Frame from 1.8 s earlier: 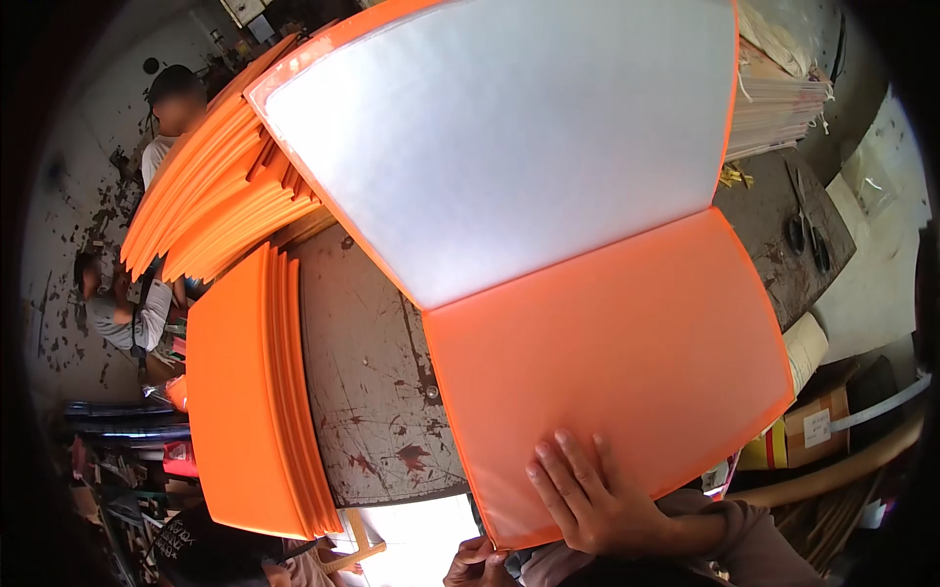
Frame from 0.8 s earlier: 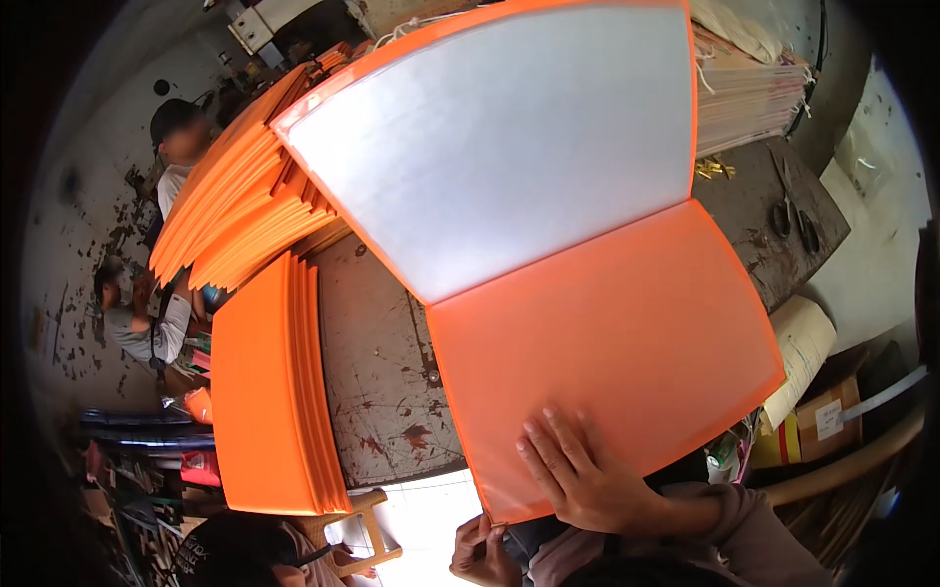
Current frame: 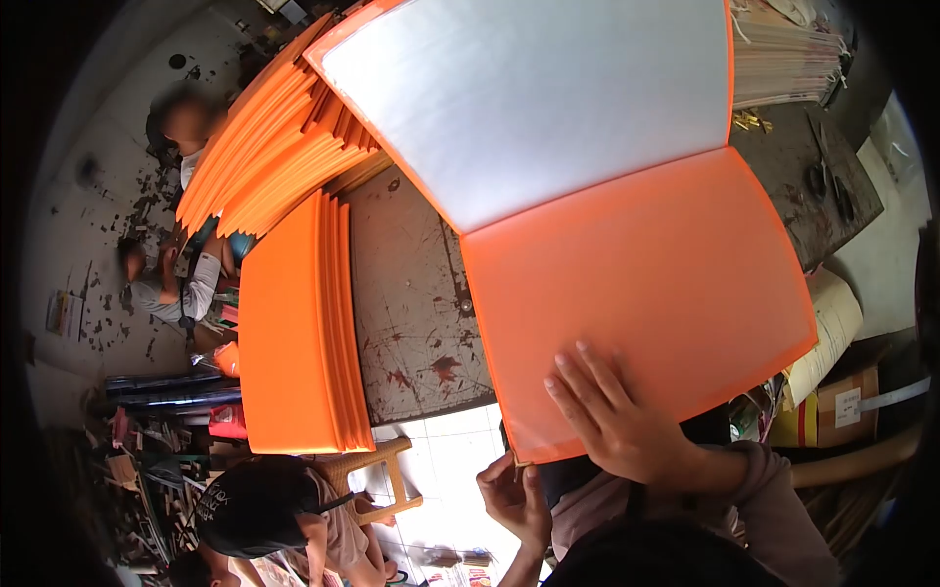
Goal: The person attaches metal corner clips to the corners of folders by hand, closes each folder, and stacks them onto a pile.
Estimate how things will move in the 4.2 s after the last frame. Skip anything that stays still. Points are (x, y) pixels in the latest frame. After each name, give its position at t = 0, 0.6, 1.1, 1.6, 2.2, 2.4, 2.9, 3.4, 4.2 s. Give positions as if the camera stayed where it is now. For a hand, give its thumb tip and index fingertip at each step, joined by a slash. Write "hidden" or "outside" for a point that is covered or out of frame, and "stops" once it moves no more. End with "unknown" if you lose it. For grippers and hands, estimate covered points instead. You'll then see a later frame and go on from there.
gold metal corner clip: hidden hidden hidden hidden (757, 125) (761, 114) hidden outside outside
left hand: (531, 465)/(513, 458) (521, 461)/(513, 461) (531, 466)/(514, 457) (321, 350)/(326, 328) (375, 167)/(372, 162) (374, 173)/(371, 168) (384, 176)/(376, 170) (398, 169)/(380, 160) (345, 149)/(339, 147)
right hand: (583, 430)/(563, 382) (602, 424)/(585, 379) (601, 431)/(584, 383) (794, 178)/(792, 162) (773, 134)/(764, 123) (778, 125)/(771, 110) unknown

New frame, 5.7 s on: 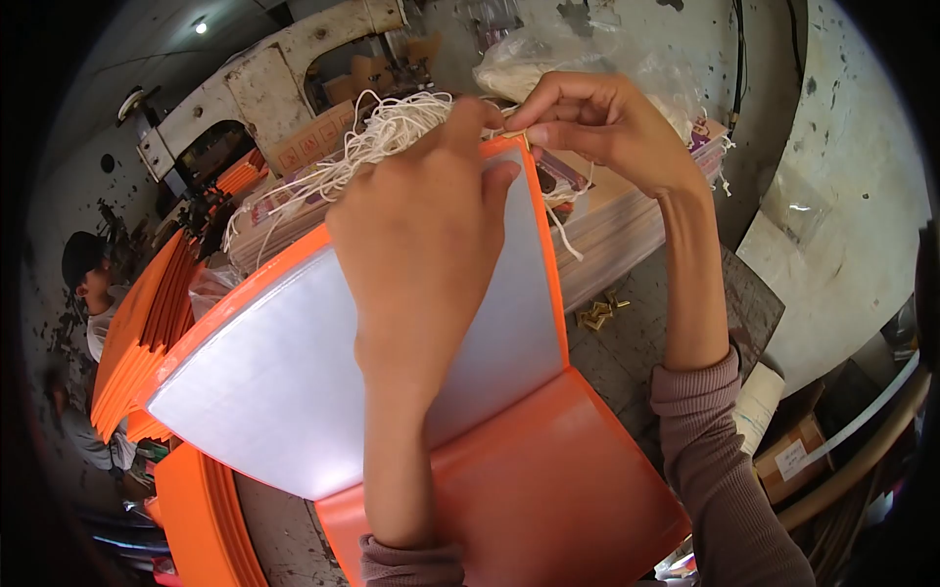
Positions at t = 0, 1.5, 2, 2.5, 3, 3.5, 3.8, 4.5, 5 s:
orange folder with clear sleeves: (458, 433) (455, 436) (459, 436) (459, 435) (458, 436) (458, 434) (458, 435) (426, 451) (426, 451)
left hand: (498, 167)/(477, 139) (502, 167)/(468, 145) (526, 162)/(487, 147) (519, 161)/(486, 146) (523, 159)/(498, 134) (525, 158)/(499, 137) (521, 161)/(495, 144) (412, 128)/(359, 20) (210, 506)/(216, 500)
right hand: (532, 133)/(519, 130) (539, 141)/(523, 126) (543, 132)/(529, 122) (542, 136)/(525, 127) (538, 140)/(527, 137) (535, 142)/(529, 139) (533, 147)/(533, 147) (647, 115)/(611, 72) (608, 323)/(595, 309)

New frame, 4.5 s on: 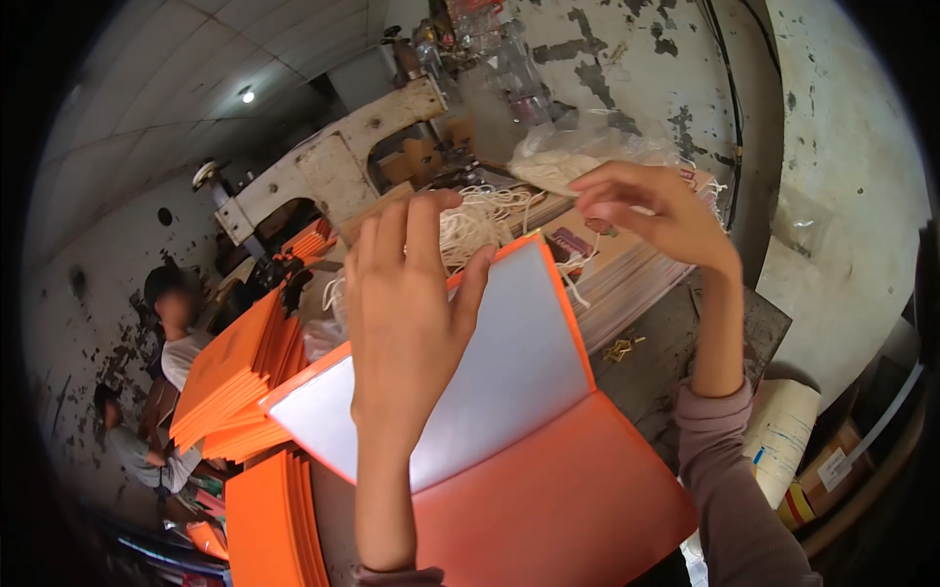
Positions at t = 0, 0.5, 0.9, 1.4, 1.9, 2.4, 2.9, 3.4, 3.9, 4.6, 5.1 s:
gold metal corner clip: hidden hidden (614, 354) (577, 428) (532, 537) (395, 515) (262, 384) (265, 387) stops
left hand: (475, 253)/(448, 208) (307, 487)/(313, 484) (364, 505)/(365, 506) (434, 511)/(428, 506) (509, 547)/(526, 529) (379, 530)/(371, 505) (249, 401)/(250, 390) (253, 403)/(252, 391) (253, 402)/(251, 391) (256, 402)/(257, 391) (259, 402)/(260, 394)
right hand: (600, 212)/(577, 190) (623, 353)/(611, 343) (623, 363)/(612, 353) (588, 431)/(576, 415) (546, 543)/(528, 541) (613, 494)/(589, 492) (644, 394)/(634, 387) (500, 347)/(487, 332) (326, 357)/(318, 337) (330, 359)/(340, 355) (331, 353)/(344, 353)

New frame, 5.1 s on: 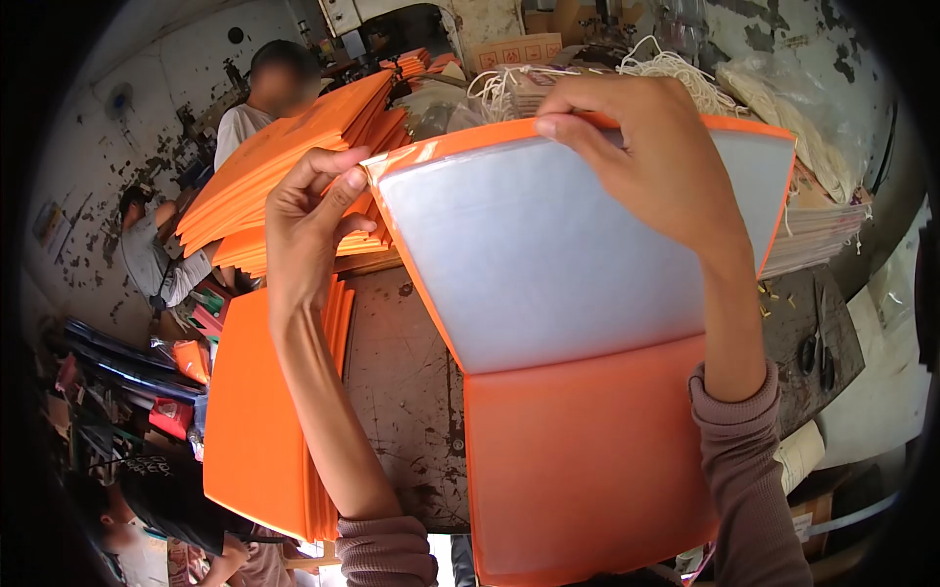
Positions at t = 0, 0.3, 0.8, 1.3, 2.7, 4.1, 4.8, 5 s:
orange folder with clear sleeves: (599, 358) (602, 356) (602, 354) (604, 355) (609, 368) (603, 250) (261, 102) (264, 126)
left hand: (358, 167)/(362, 157) (360, 172)/(365, 155) (346, 178)/(349, 153) (346, 187)/(337, 174) (453, 545)/(448, 525) (456, 332)/(445, 304) (344, 308)/(346, 300) (376, 312)/(376, 307)
right hand: (565, 117)/(583, 128) (563, 123)/(569, 129) (570, 120)/(580, 131) (548, 123)/(560, 120) (782, 458)/(791, 447) (737, 284)/(740, 256) (437, 16)/(433, 32) (366, 47)/(366, 58)

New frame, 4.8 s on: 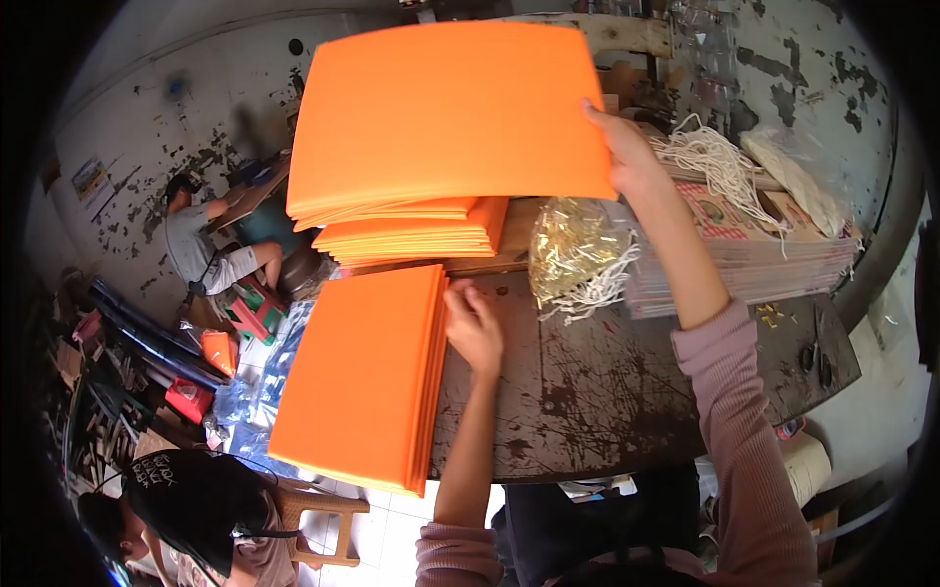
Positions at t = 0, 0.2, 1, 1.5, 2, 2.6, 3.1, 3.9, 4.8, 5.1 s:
orange folder with clear sleeves: (448, 117) (413, 136) (400, 149) stops
orange folder with clear sleeves: (360, 374) (360, 374) (360, 374) (360, 374) (359, 370) (440, 433) (419, 432) (611, 262) (644, 266) (642, 263)
left hand: (469, 290)/(469, 285) (497, 296)/(497, 292) (516, 298)/(519, 298) (509, 402)/(516, 397) (404, 483)/(396, 462) (566, 559)/(578, 551) (406, 545)/(407, 516) (458, 385)/(443, 338) (576, 304)/(546, 271) (569, 298)/(541, 270)
right hand: (582, 96)/(569, 102) (509, 97)/(501, 104) (486, 135)/(478, 129) (721, 413)/(725, 396) (734, 400)/(736, 392) (735, 397)/(735, 392) (737, 400)/(739, 393) (774, 341)/(778, 310) (760, 305)/(771, 277) (767, 305)/(771, 280)

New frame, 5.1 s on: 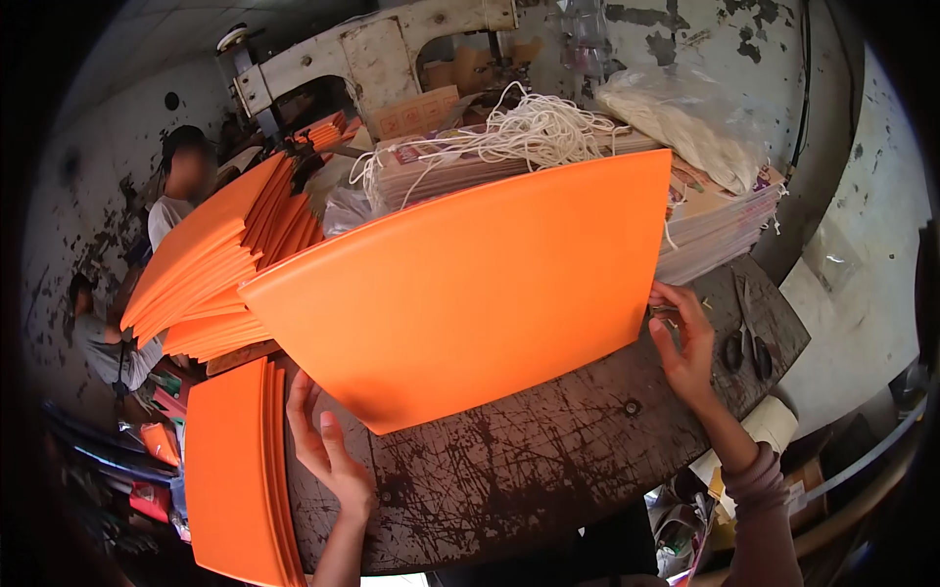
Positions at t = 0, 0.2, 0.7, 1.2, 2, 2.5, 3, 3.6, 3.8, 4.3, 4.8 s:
orange folder with clear sleeves: (473, 296) (470, 293) (483, 326) (511, 381) (511, 381) (511, 381) (511, 381) (511, 381) (511, 381) (511, 381) (535, 378)
gold metal corner clip: hidden hidden hidden hidden (676, 320) (674, 337) (689, 348) (724, 495) stops
left hand: (325, 411)/(303, 373) (309, 414)/(302, 375) (262, 396)/(294, 382) (316, 384)/(327, 376) (274, 378)/(293, 372) (281, 380)/(302, 377) (291, 382)/(303, 380) (330, 417)/(331, 401) (364, 432)/(364, 415) (413, 443)/(412, 427) (646, 495)/(650, 480)
right hand: (655, 321)/(656, 285) (653, 321)/(660, 283) (716, 286)/(683, 285) (731, 360)/(722, 353) (674, 336)/(680, 322) (684, 348)/(683, 317) (693, 362)/(693, 346) (724, 503)/(727, 484) (723, 497)/(729, 479) (719, 507)/(726, 487) (719, 504)/(721, 485)

